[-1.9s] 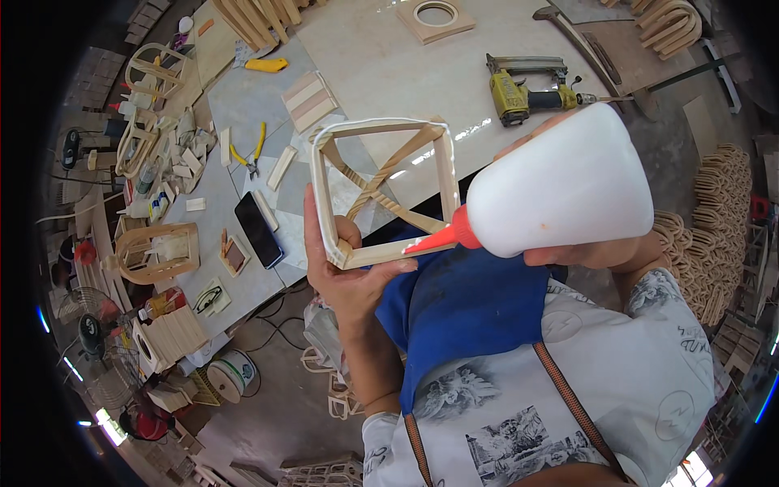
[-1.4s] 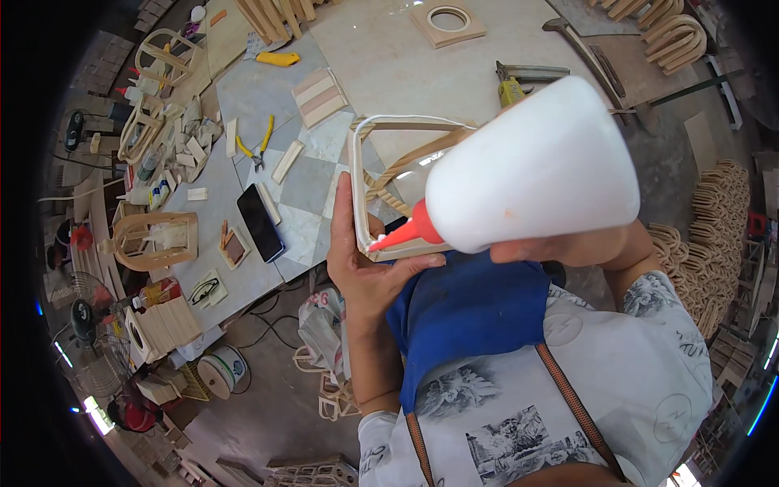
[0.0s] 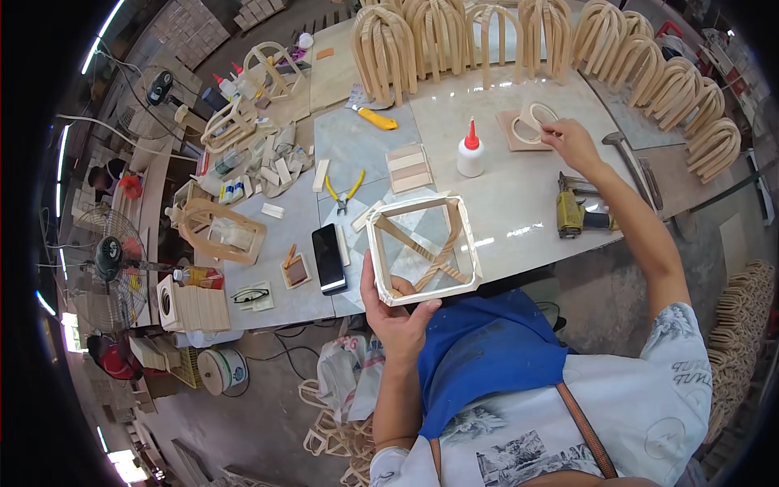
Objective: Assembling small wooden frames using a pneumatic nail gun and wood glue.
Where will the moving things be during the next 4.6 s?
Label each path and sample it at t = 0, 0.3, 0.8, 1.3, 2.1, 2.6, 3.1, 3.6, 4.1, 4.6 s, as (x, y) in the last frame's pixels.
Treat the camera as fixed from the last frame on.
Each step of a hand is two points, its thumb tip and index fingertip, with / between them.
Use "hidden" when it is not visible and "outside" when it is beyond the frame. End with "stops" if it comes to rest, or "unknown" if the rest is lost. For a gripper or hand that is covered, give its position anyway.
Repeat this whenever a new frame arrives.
wooden frame with crossed arches: (424, 247) (438, 231) (440, 249) (438, 248) (443, 246) (426, 260) (430, 232) (436, 239) (433, 241) (422, 266)
square plywood panel with ringed hole: (539, 121) (471, 212) (462, 240) (444, 242) (452, 241) (426, 252) (419, 201) (429, 215) (427, 224) (383, 254)
left hand: (439, 297)/(367, 253) (461, 285)/(378, 245) (466, 293)/(389, 255) (460, 292)/(374, 252) (454, 294)/(371, 256) (394, 310)/(369, 241) (395, 284)/(352, 248) (402, 265)/(394, 267) (399, 280)/(390, 269) (365, 294)/(368, 269)
right hand: (547, 142)/(543, 133) (512, 271)/(498, 252) (488, 293)/(472, 273) (523, 275)/(535, 209) (488, 286)/(498, 237) (507, 250)/(514, 199) (457, 246)/(458, 195) (467, 251)/(479, 205) (468, 263)/(478, 218) (477, 237)/(472, 195)

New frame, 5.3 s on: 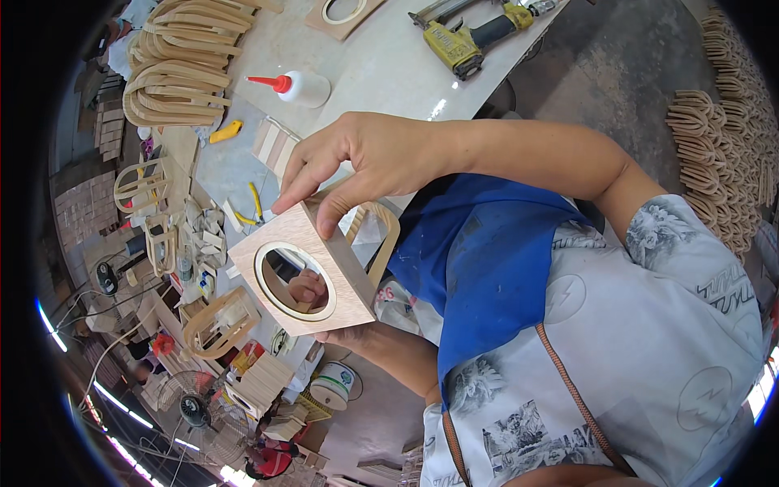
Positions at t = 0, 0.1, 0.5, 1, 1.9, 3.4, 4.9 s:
wooden frame with crossed arches: (335, 253) (336, 252) (330, 255) (321, 260) (301, 218) (300, 228) (298, 204)
square plywood panel with ringed hole: (296, 278) (297, 277) (302, 276) (320, 263) (268, 200) (285, 221) (297, 185)
left hand: (314, 349)/(293, 285) (314, 349)/(299, 286) (312, 341)/(305, 292) (335, 335)/(272, 263) (308, 251)/(261, 264) (334, 260)/(283, 278) unknown
right hand: (329, 236)/(285, 217) (332, 235)/(286, 217) (341, 234)/(297, 214) (371, 216)/(316, 189) (355, 194)/(313, 152) (356, 219)/(315, 183) (360, 188)/(327, 148)

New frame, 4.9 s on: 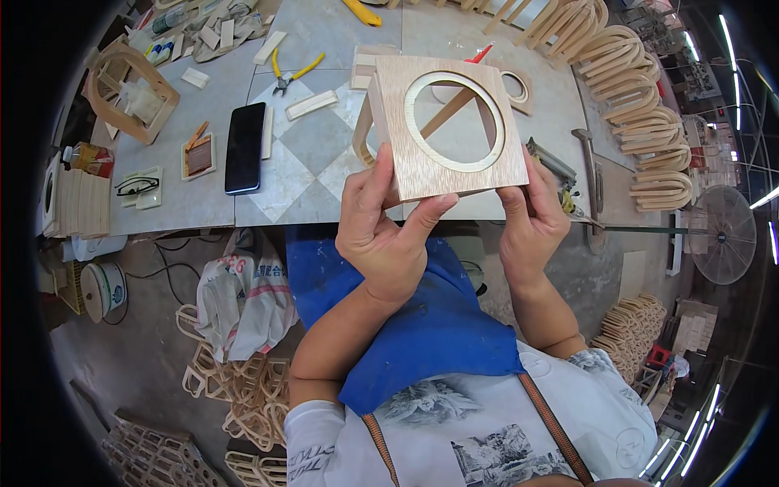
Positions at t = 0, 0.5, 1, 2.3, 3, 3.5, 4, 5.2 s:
wooden frame with crossed arches: (426, 128) (428, 126) (433, 127) (427, 136) (421, 138) (416, 139) stops
square plywood panel with ringed hole: (453, 123) (451, 125) (450, 127) (470, 141) stops
yellow pneumatic nail gun: (555, 180) (555, 180) (541, 175) (561, 170) (567, 164) (591, 171) (573, 177) (572, 180)
right hand: (494, 185)/(515, 147) (491, 191)/(513, 151) (542, 209)/(548, 177) (602, 236)/(586, 153) (600, 236)/(585, 166) (598, 238)/(588, 201) (580, 256)/(566, 224) (569, 250)/(561, 201)

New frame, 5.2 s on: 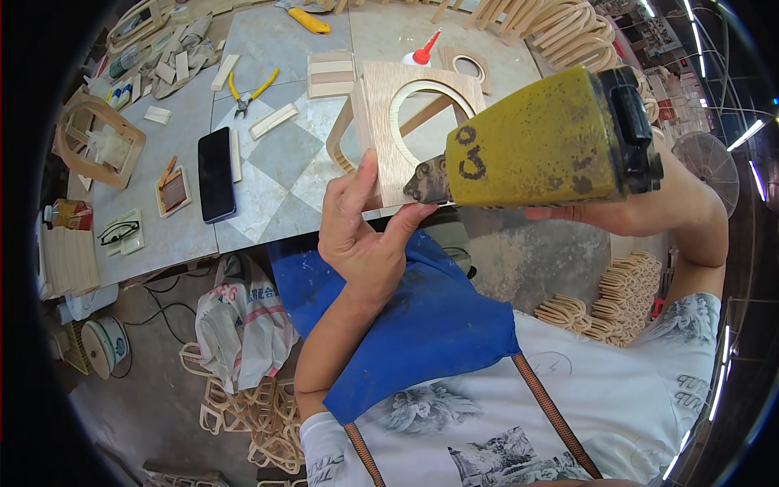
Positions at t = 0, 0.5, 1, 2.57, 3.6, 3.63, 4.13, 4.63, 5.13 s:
wooden frame with crossed arches: (375, 134) (403, 136) (393, 115) (380, 108) (384, 124) (380, 124) (370, 106) (380, 108) (381, 103)
square plywood panel with ringed hole: (426, 129) (403, 123) (400, 107) (410, 101) (376, 101) (375, 101) (376, 89) (382, 81) (386, 80)
yellow pneumatic nail gun: (536, 144) (560, 119) (523, 108) (517, 109) (504, 98) (511, 98) (503, 93) (487, 88) (493, 100)
left hand: (427, 207)/(371, 153) (366, 177)/(316, 121) (383, 181)/(333, 139) (420, 172)/(370, 117) (379, 166)/(334, 114) (367, 163)/(323, 113) (340, 138)/(284, 118) (405, 143)/(335, 99) (407, 145)/(339, 97)
right hand: (546, 212)/(528, 165) (562, 193)/(551, 141) (527, 180)/(515, 127) (520, 159)/(498, 114) (513, 143)/(487, 90) (515, 142)/(489, 88) (516, 132)/(494, 95) (503, 134)/(488, 115) (514, 150)/(499, 118)

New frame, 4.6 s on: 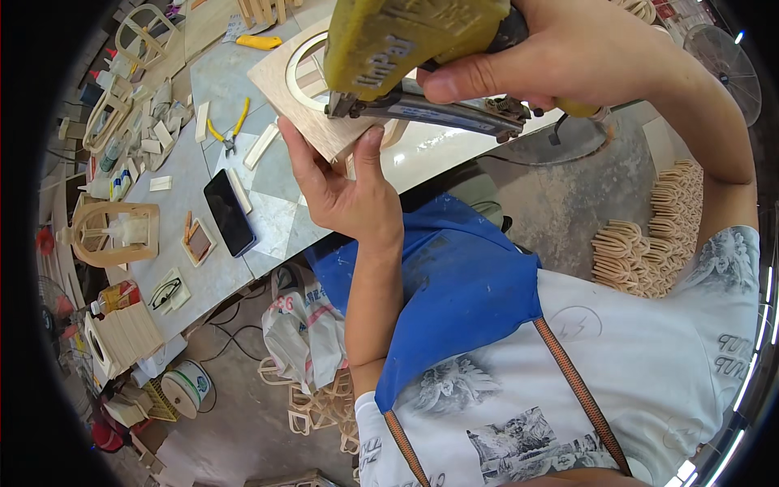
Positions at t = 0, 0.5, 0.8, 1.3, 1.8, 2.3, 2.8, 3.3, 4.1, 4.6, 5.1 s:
wooden frame with crossed arches: (329, 107) (328, 103) (327, 103) (324, 100) (335, 97) (330, 108) (325, 117) (328, 116) (331, 113) (337, 109) (343, 155)
square plywood panel with ringed hole: (319, 83) (323, 79) (327, 80) (321, 83) (336, 80) (300, 109) (310, 85) (314, 84) (320, 82) (376, 92) (404, 120)
yellow pneumatic nail gun: (414, 46) (422, 57) (429, 61) (428, 63) (441, 64) (402, 50) (470, 42) (456, 47) (476, 52) (542, 62) (540, 91)
left hand: (369, 129)/(283, 119) (371, 131)/(286, 116) (379, 137)/(297, 116) (384, 140)/(298, 117) (388, 142)/(300, 120) (354, 149)/(282, 132) (279, 150)/(253, 124) (289, 150)/(246, 124) (297, 147)/(254, 122) (388, 157)/(317, 116) (424, 169)/(405, 127)
right hand: (445, 89)/(434, 70) (460, 104)/(443, 71) (452, 99)/(426, 59) (454, 100)/(424, 60) (460, 93)/(430, 63) (449, 90)/(423, 55) (506, 76)/(493, 58) (493, 85)/(474, 69) (508, 91)/(486, 64) (548, 115)/(526, 64) (544, 136)/(531, 99)

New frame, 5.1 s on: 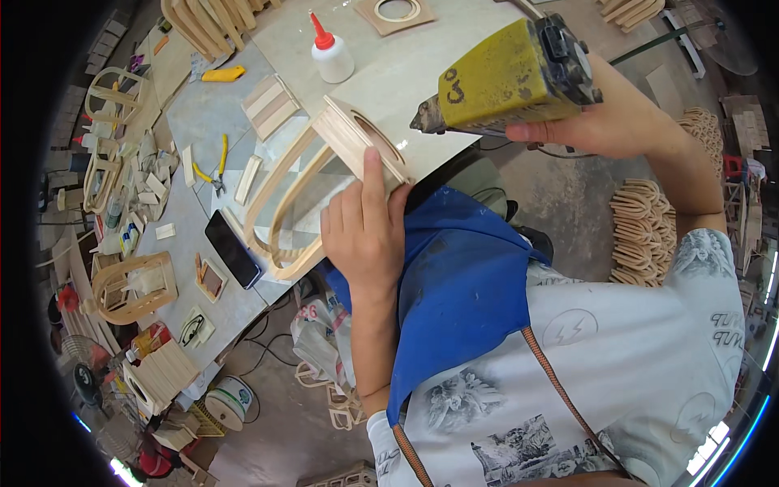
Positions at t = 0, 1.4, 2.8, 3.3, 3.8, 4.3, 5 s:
wooden frame with crossed arches: (316, 189) (335, 161) (360, 178) (362, 179) (363, 178) (363, 179) (360, 189)
square plywood panel with ringed hole: (371, 138) (384, 128) (382, 123) stops
yellow pneumatic nail gun: (509, 83) (525, 140) (459, 131) (454, 142) (458, 147) (453, 152) (442, 149)
left hand: (405, 182)/(371, 147) (379, 168)/(342, 146) (380, 152)/(339, 173) (370, 158)/(341, 169) (376, 155)/(339, 172) (371, 160)/(336, 171) (377, 156)/(334, 175)
right hand: (520, 137)/(501, 93) (517, 182)/(517, 152) (473, 138)/(442, 104) (474, 137)/(447, 106) (482, 144)/(454, 111) (482, 156)/(442, 117) (478, 147)/(442, 117)

